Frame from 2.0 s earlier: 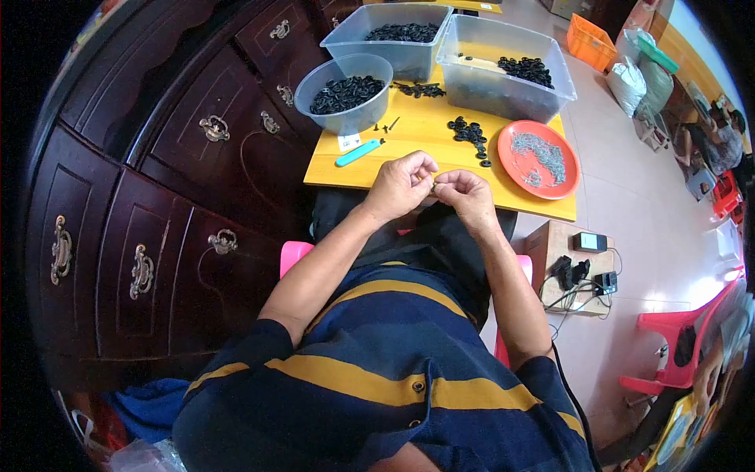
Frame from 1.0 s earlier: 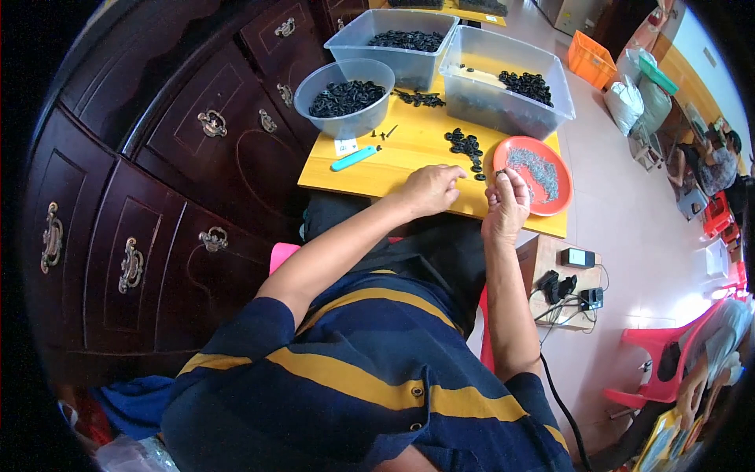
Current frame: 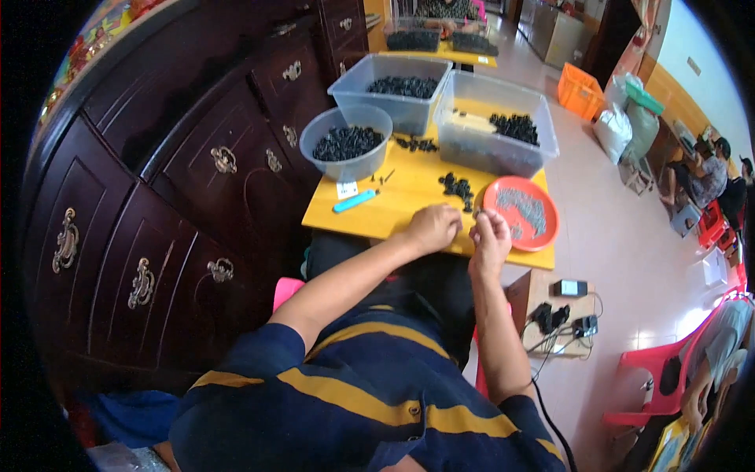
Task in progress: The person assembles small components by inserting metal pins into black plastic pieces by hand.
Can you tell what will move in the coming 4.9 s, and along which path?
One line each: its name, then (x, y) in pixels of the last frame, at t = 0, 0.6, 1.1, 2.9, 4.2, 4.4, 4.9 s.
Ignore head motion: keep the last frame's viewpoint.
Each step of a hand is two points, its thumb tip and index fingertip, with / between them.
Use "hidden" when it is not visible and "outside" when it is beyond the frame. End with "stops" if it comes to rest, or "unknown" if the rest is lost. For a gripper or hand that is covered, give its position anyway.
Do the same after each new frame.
black plastic piece: (483, 214) (474, 209) (470, 209) (461, 212) (453, 213) (451, 214) (444, 218)
left hand: (458, 225)/(457, 224) (463, 256)/(470, 247) (460, 260)/(467, 251) (457, 253)/(459, 251) (453, 262)/(461, 252) (453, 262)/(458, 254) (451, 261)/(453, 256)
right hand: (482, 216)/(484, 211) (478, 214)/(478, 207) (474, 214)/(474, 207) (464, 216)/(462, 211) (459, 217)/(455, 212) (457, 217)/(455, 212) (449, 220)/(448, 213)

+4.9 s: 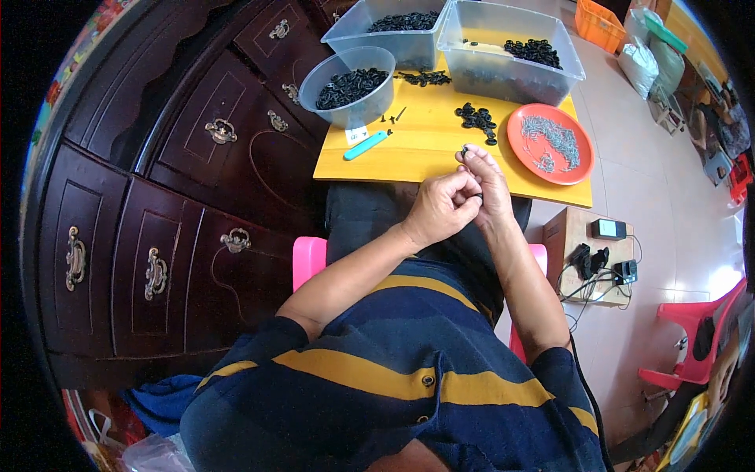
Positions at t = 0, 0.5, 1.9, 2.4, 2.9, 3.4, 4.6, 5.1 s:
black plastic piece: (464, 153) (454, 159) (443, 165) (439, 170) (439, 169) (442, 165) stops
black oval plastic piece: (478, 197) (433, 157) (438, 162) (438, 167) (438, 166) (442, 163) stops
left hand: (475, 201)/(477, 195) (431, 159)/(435, 149) (432, 164)/(438, 154) (432, 162)/(441, 155) (432, 164)/(443, 158) (444, 176)/(447, 151) stops
right hand: (468, 155)/(468, 147) (459, 158)/(458, 151) (449, 166)/(447, 160) (445, 169)/(442, 166) (444, 170)/(442, 170) (449, 163)/(443, 165) (455, 162)/(454, 168) (455, 161)/(454, 167)

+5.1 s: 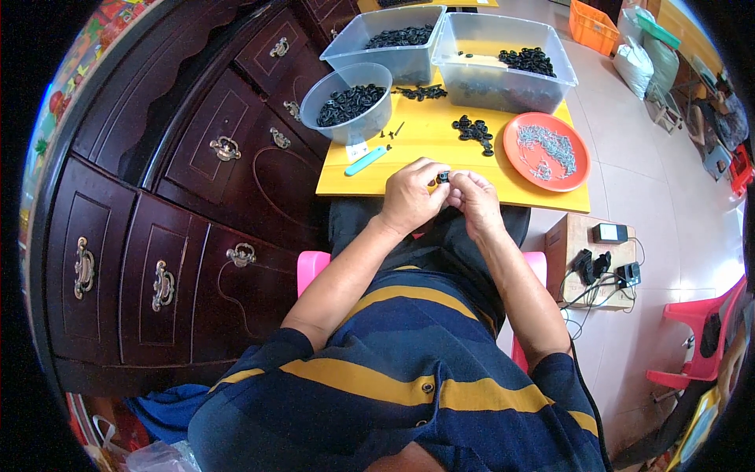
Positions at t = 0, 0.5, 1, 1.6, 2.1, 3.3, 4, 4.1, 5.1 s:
left hand: (444, 184)/(446, 169) (443, 182)/(446, 169) (446, 181)/(447, 166) (445, 182)/(446, 172) (405, 124)/(408, 117) (463, 165)/(466, 158) (437, 200)/(437, 195) (437, 198)/(436, 194) (515, 143)/(516, 139)
right hand: (452, 174)/(452, 180) (453, 174)/(449, 181) (456, 172)/(452, 178) (455, 174)/(450, 182) (449, 181)/(446, 186) (430, 205)/(433, 209) (453, 176)/(450, 181) (454, 176)/(451, 180) (438, 185)/(436, 183)

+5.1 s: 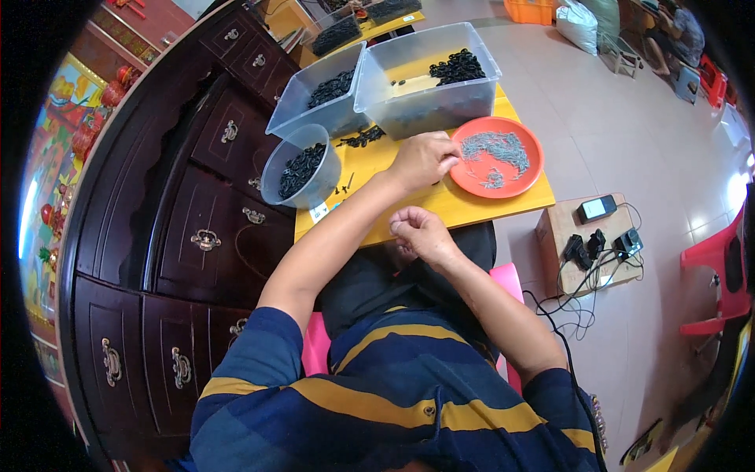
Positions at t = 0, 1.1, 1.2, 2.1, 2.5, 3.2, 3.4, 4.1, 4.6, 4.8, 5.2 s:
left hand: (456, 161)/(456, 157) (468, 168)/(467, 165) (469, 169)/(467, 165) (384, 227)/(380, 220) (388, 230)/(385, 224) (388, 221)/(388, 221) (390, 220)/(390, 222) (390, 219)/(390, 221) (393, 219)/(392, 219) stops

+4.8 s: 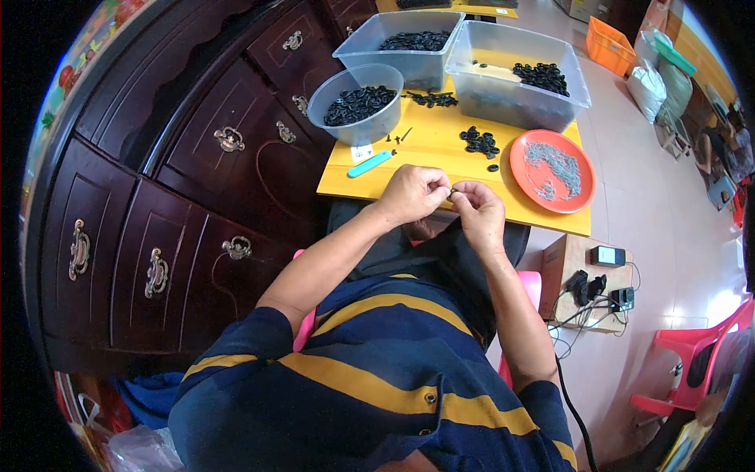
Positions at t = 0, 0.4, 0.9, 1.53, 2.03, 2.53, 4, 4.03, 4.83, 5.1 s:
black oval plastic piece: (453, 191) (455, 190) (466, 187) (453, 202) (482, 177) (480, 176) (447, 188) stops
black oval plastic piece: (493, 168) (493, 168) (493, 168) (480, 177) (469, 185) hidden (441, 181) (441, 181) (446, 186) (450, 185)
left hand: (447, 189)/(445, 189) (450, 188)/(448, 188) (456, 171)/(456, 170) (494, 170)/(493, 167) (467, 191)/(469, 186) (480, 225)/(481, 218) (437, 184)/(442, 174) (438, 185)/(442, 175) (446, 197)/(454, 178) (450, 195)/(452, 174)
right hand: (455, 194)/(456, 189) (458, 193)/(458, 188) (469, 187)/(469, 183) (460, 200)/(455, 194) (489, 179)/(488, 171) (484, 180)/(486, 174) (453, 187)/(453, 182) stops

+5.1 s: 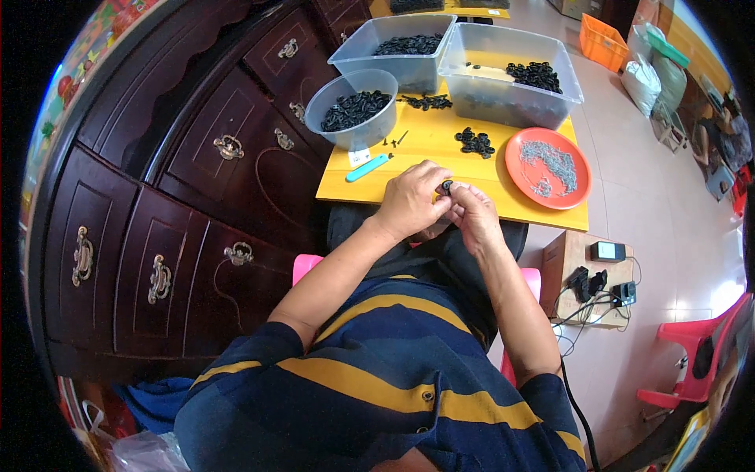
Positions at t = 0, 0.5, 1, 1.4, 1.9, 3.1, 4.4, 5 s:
left hand: (447, 195)/(448, 174) (447, 195)/(450, 181) (450, 193)/(455, 180) (453, 191)/(457, 178) (422, 195)/(424, 192) (477, 171)/(486, 155) (456, 187)/(461, 184) (507, 189)/(523, 172)
right hand: (455, 186)/(447, 186) (458, 185)/(452, 190) (460, 184)/(455, 188) (463, 183)/(457, 185) (458, 183)/(456, 187) (553, 412)/(515, 401) (460, 195)/(462, 192) (450, 217)/(450, 211)

